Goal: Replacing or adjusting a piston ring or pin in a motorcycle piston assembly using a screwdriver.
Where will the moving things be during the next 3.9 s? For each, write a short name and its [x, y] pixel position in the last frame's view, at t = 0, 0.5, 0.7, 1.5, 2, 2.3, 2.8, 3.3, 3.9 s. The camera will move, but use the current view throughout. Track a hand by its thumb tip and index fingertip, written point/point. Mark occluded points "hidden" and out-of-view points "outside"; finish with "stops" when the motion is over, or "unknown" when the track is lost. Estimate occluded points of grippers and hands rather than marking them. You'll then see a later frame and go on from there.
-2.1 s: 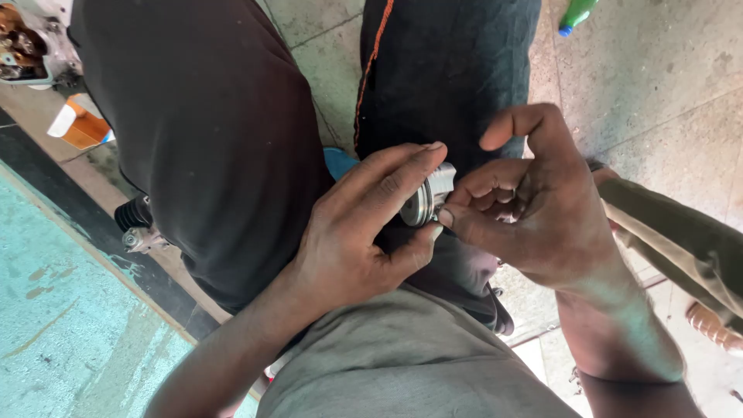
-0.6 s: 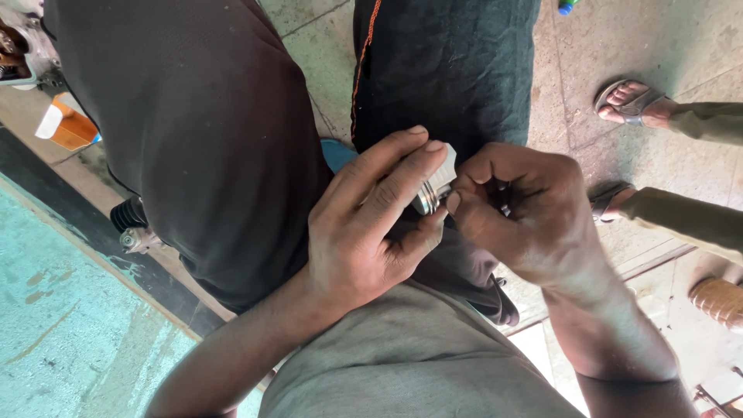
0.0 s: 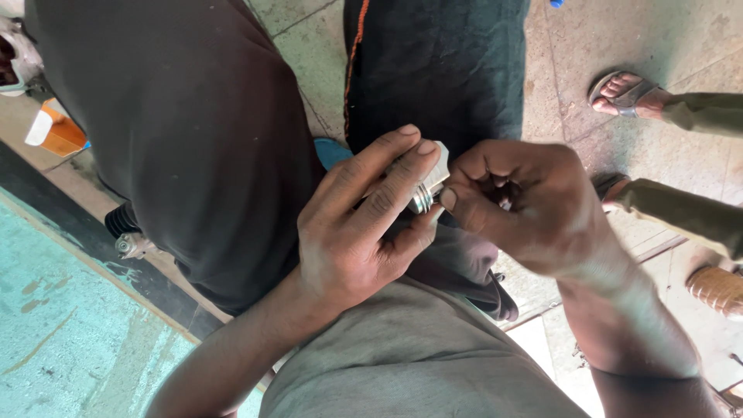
small silver piston: [427, 180] [414, 177] [410, 178] [405, 178] [417, 185] [420, 182] [423, 184] [429, 184] [435, 186]
small wire circlip: hidden [430, 196] [424, 199] [434, 191] [447, 200] [448, 196] [456, 200] [464, 194] hidden
left hand: [436, 198]/[429, 147] [429, 201]/[413, 145] [423, 209]/[407, 134] [414, 207]/[390, 149] [433, 228]/[403, 143] [436, 227]/[407, 143] [443, 235]/[414, 147] [448, 235]/[417, 159] [455, 237]/[425, 161]
right hand: [450, 201]/[471, 210] [433, 197]/[445, 193] [429, 201]/[444, 198] [437, 189]/[457, 186] [448, 215]/[483, 196] [445, 210]/[475, 194] [461, 216]/[487, 192] [464, 209]/[488, 194] [471, 203]/[491, 204]

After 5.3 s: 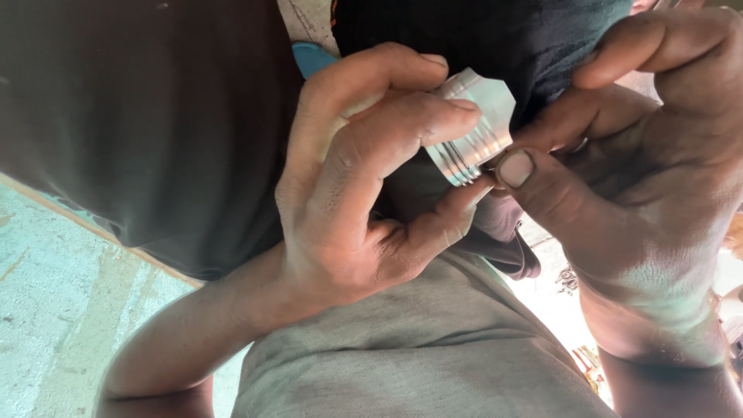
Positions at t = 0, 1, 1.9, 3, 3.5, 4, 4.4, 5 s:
small silver piston: [470, 128] [458, 114] [456, 112] [395, 83] [383, 91] [346, 84] [376, 121] [399, 114]
left hand: [505, 173]/[452, 102] [500, 162]/[434, 89] [482, 161]/[427, 93] [409, 138]/[351, 57] [400, 140]/[344, 66] [357, 128]/[311, 74] [401, 194]/[321, 84] [414, 180]/[345, 70]
right hand: [499, 145]/[598, 66] [509, 149]/[524, 126] [493, 156]/[523, 134] [446, 177]/[438, 139] [464, 154]/[443, 129] [501, 150]/[493, 131] [490, 117]/[489, 94] [553, 90]/[561, 73]

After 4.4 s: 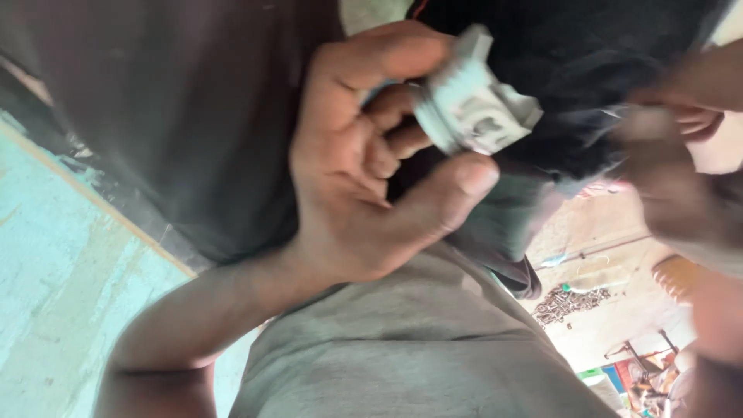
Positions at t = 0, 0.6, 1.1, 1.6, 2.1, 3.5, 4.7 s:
small silver piston: [474, 98] [494, 95] [493, 101] [519, 109] [524, 117] [544, 132] [523, 105]
small wire circlip: hidden [604, 96] [605, 111] [606, 130] hidden hidden [546, 142]
left hand: [483, 175]/[422, 51] [494, 164]/[449, 41] [495, 167]/[455, 46] [522, 176]/[491, 67] [529, 181]/[496, 78] [554, 162]/[539, 118] [529, 169]/[508, 50]
right hand: [555, 119]/[561, 96] [622, 101]/[637, 86] [590, 118]/[627, 90] [636, 134]/[650, 129] [594, 157]/[593, 151] [557, 158]/[694, 75] [541, 149]/[587, 132]

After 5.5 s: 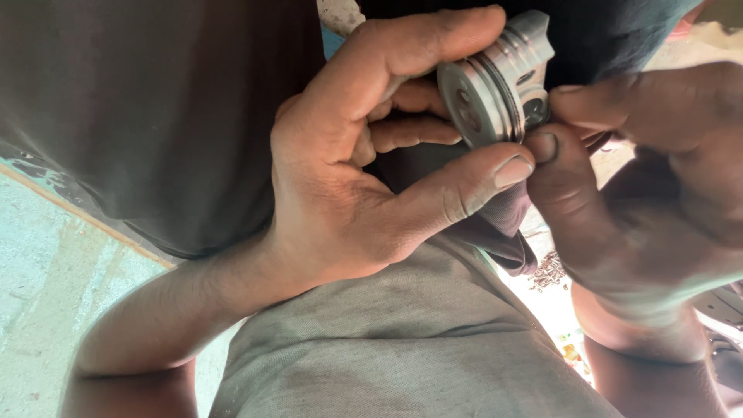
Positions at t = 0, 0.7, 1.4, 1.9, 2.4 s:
small silver piston: [497, 84] [505, 87] [484, 86] [459, 66] [461, 68]
small wire circlip: [540, 114] [535, 120] [496, 119] [459, 94] hidden
left hand: [507, 160]/[467, 37] [508, 169]/[480, 42] [489, 151]/[478, 12] [458, 108]/outside [467, 112]/outside
right hand: [544, 139]/[593, 110] [523, 149]/[587, 133] [505, 131]/[539, 125] [727, 211]/[724, 198] outside

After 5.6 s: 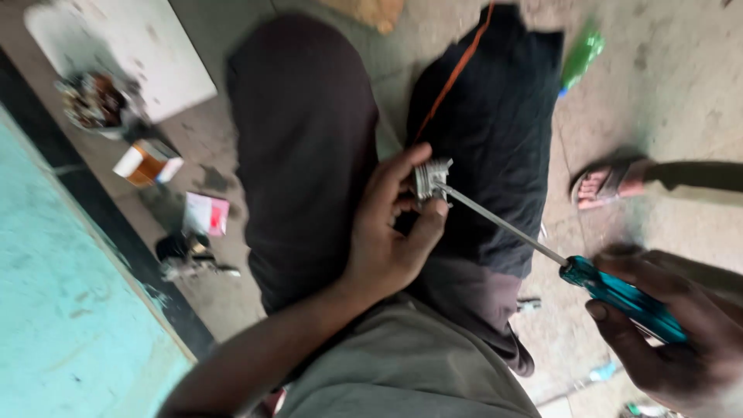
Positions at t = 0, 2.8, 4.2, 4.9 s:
small silver piston: [432, 180] [347, 267] [338, 278] [340, 283]
teal-handled screwdriver: [569, 267] hidden [462, 351] [461, 347]
small wire circlip: hidden [353, 279] [343, 290] [344, 292]
left hand: [440, 208]/[423, 150] [359, 285]/[333, 247] [350, 295]/[336, 263] [349, 296]/[343, 269]

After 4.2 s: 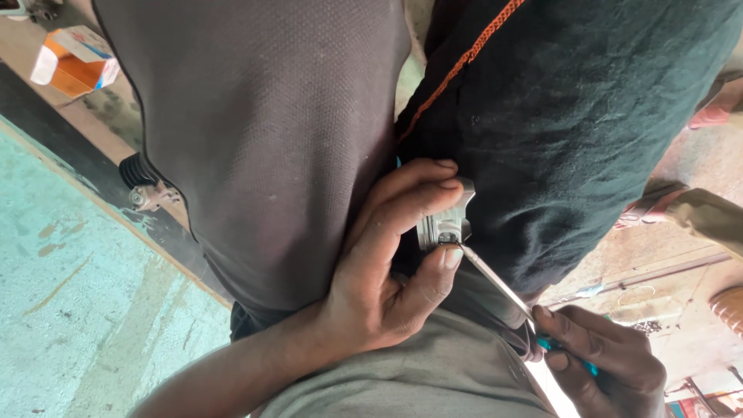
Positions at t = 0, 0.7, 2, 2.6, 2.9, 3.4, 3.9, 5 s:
small silver piston: [443, 217] [440, 222] [453, 255] [474, 289] [481, 303] [459, 264] [453, 228] [485, 256]
teal-handled screwdriver: [532, 316] [532, 311] [644, 316] [536, 287] [527, 301] [593, 279] [534, 330] [578, 364]
small wire circlip: [449, 240] [444, 239] [457, 282] hidden hidden hidden hidden [498, 272]
left hand: [456, 249]/[449, 193] [453, 249]/[448, 200] [468, 290]/[453, 214] [471, 331]/[477, 264] [478, 345]/[485, 271] [470, 300]/[464, 226] [469, 265]/[447, 194] [484, 302]/[482, 214]
right hand: [550, 355]/[547, 309] [548, 342]/[544, 301] [590, 339]/[583, 293] [489, 308]/[500, 280] [494, 329]/[501, 293] [555, 327]/[549, 261] [546, 350]/[558, 296] [496, 278]/[528, 276]

